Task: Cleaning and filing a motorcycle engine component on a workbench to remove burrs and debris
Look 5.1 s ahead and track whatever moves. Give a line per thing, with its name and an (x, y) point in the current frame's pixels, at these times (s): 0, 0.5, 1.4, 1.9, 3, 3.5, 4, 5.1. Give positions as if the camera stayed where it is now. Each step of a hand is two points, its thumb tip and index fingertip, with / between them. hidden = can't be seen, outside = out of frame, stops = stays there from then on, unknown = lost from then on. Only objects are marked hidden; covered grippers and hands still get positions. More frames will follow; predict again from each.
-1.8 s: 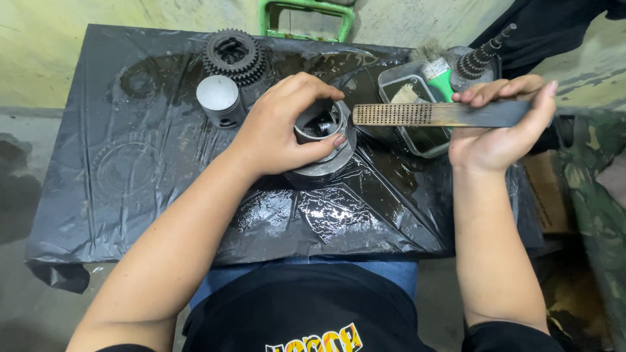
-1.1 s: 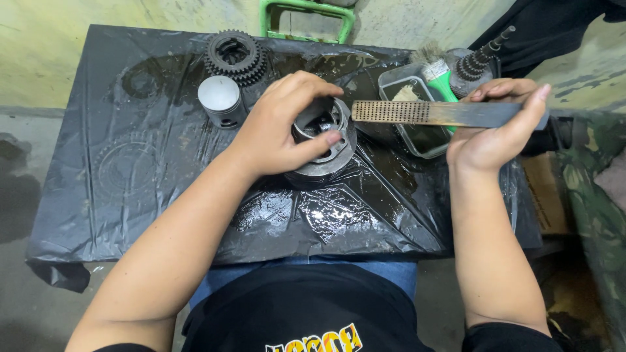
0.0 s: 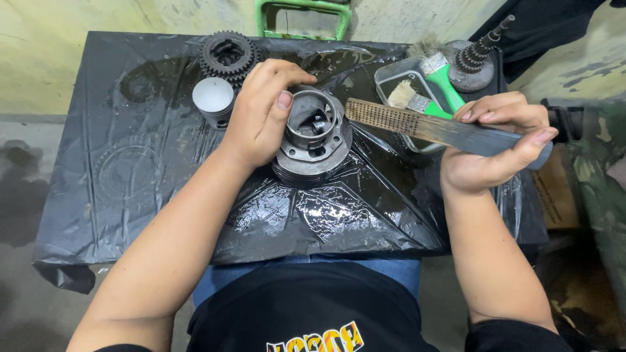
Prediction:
flat metal file: (446, 132) (435, 138) (415, 131) (413, 131) (441, 115) (441, 125) stops
left hand: (286, 95)/(313, 82) (295, 106)/(306, 56) (322, 124)/(328, 79) (318, 122)/(323, 74) (323, 135)/(327, 104) (324, 136)/(315, 124) (323, 136)/(313, 124) (326, 139)/(323, 117)
right hand: (552, 134)/(492, 121) (533, 158)/(470, 137) (503, 162)/(438, 136) (498, 163)/(434, 133) (557, 102)/(491, 108) (557, 104)/(492, 115) stops

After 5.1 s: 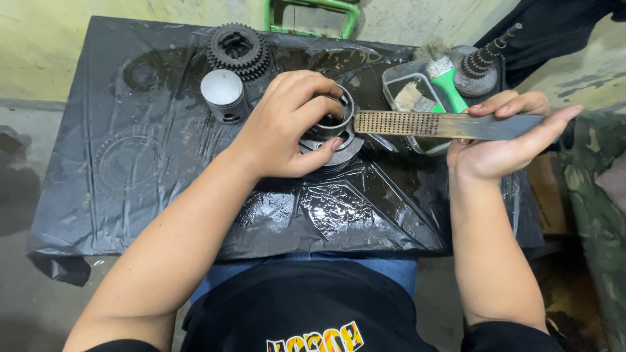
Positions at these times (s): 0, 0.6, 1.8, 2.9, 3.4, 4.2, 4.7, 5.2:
flat metal file: (454, 125) (463, 95) (380, 117) (368, 119) (366, 127) (365, 120) (366, 125) (361, 122)
left hand: (340, 137)/(338, 115) (351, 158)/(349, 131) (364, 167)/(350, 129) (348, 144)/(352, 106) (346, 133)/(350, 111) stops
right hand: (572, 115)/(502, 117) (561, 111)/(514, 102) (404, 145)/(401, 133) (379, 163)/(371, 148) (377, 176)/(368, 161) (374, 169)/(368, 146) (371, 173)/(367, 149) (361, 175)/(357, 146)

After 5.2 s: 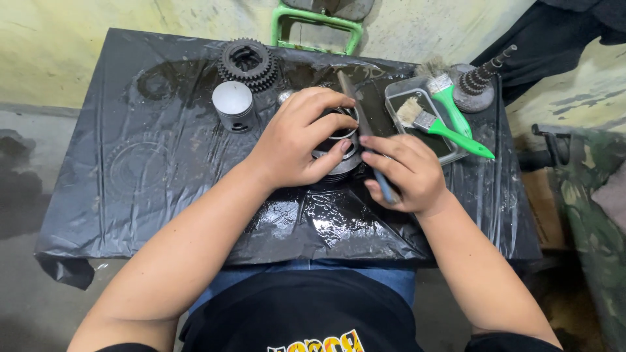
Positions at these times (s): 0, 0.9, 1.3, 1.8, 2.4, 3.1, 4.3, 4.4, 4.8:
flat metal file: (366, 133) (366, 134) (365, 136) (365, 134) (366, 126) (364, 123) stops
right hand: (366, 183)/(362, 156) (344, 192)/(353, 167) (349, 198)/(354, 172) (339, 196)/(354, 165) (348, 179)/(367, 158) (349, 176)/(366, 158) (352, 172)/(367, 152) (353, 172)/(371, 153) (348, 182)/(367, 158)

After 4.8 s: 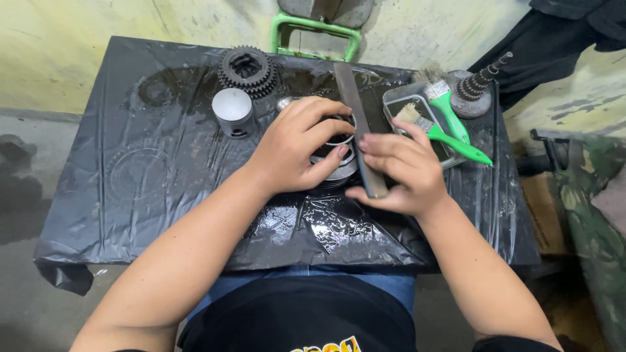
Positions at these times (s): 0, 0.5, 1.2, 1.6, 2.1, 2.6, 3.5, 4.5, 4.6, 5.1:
flat metal file: (360, 128) (366, 144) (368, 141) (365, 136) (365, 117) (406, 71) (348, 124) (340, 160) (337, 158) (337, 163)
left hand: (347, 146)/(353, 130) (347, 145)/(352, 130) (349, 145)/(354, 130) (349, 145)/(354, 131) (324, 136)/(344, 126) (310, 123)/(333, 105) (283, 100)/(303, 94) (303, 154)/(286, 157) (295, 146)/(285, 155) (296, 163)/(300, 158)
right hand: (346, 188)/(364, 164) (348, 207)/(367, 184) (351, 200)/(368, 178) (353, 196)/(356, 180) (394, 156)/(373, 128) (441, 125)/(432, 97) (393, 142)/(392, 131) (389, 144)/(384, 150) stops

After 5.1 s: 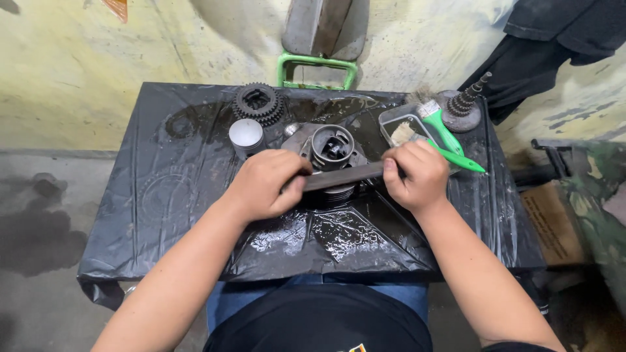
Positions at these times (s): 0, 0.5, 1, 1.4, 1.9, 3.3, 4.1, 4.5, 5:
flat metal file: (340, 177) (348, 175) (355, 173) (358, 169) (365, 153) (363, 157) (366, 154) (361, 163) (366, 156)
left hand: (304, 178)/(307, 175) (311, 188)/(326, 144) (323, 191)/(307, 139) (340, 199)/(327, 146) (378, 225)/(391, 183) (361, 225)/(374, 190) (348, 214)/(369, 191) (340, 220)/(364, 202) (351, 206)/(369, 192)
right hand: (384, 160)/(384, 162) (388, 153)/(380, 140) (385, 137)/(373, 110) (367, 113)/(364, 98) (360, 101)/(354, 94) (360, 114)/(357, 112) (359, 111)/(358, 112) (353, 120)/(354, 128) (362, 108)/(365, 117)

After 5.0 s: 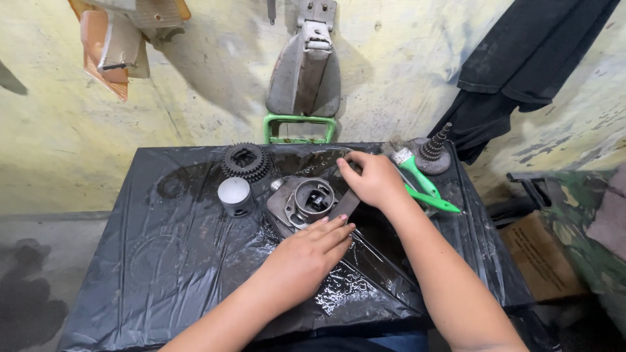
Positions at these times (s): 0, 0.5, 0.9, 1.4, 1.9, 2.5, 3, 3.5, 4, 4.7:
flat metal file: (346, 205) (344, 207) (345, 207) (344, 209) (339, 215) (350, 199) (336, 220) (352, 198) (343, 216) (355, 201)
left hand: (335, 255)/(352, 240) (335, 262)/(346, 248) (336, 260)/(348, 246) (335, 260)/(347, 245) (328, 272)/(346, 254) (347, 245)/(359, 234) (326, 284)/(341, 269) (353, 252)/(359, 225) (343, 279)/(353, 243) (353, 255)/(361, 240)
right hand: (339, 161)/(344, 169) (338, 163)/(341, 168) (338, 165)/(344, 176) (336, 174)/(341, 179) (332, 175)/(335, 181) (346, 158)/(346, 160) (334, 173)/(342, 187) (354, 154)/(346, 167) (339, 168)/(346, 183) (353, 155)/(351, 159)

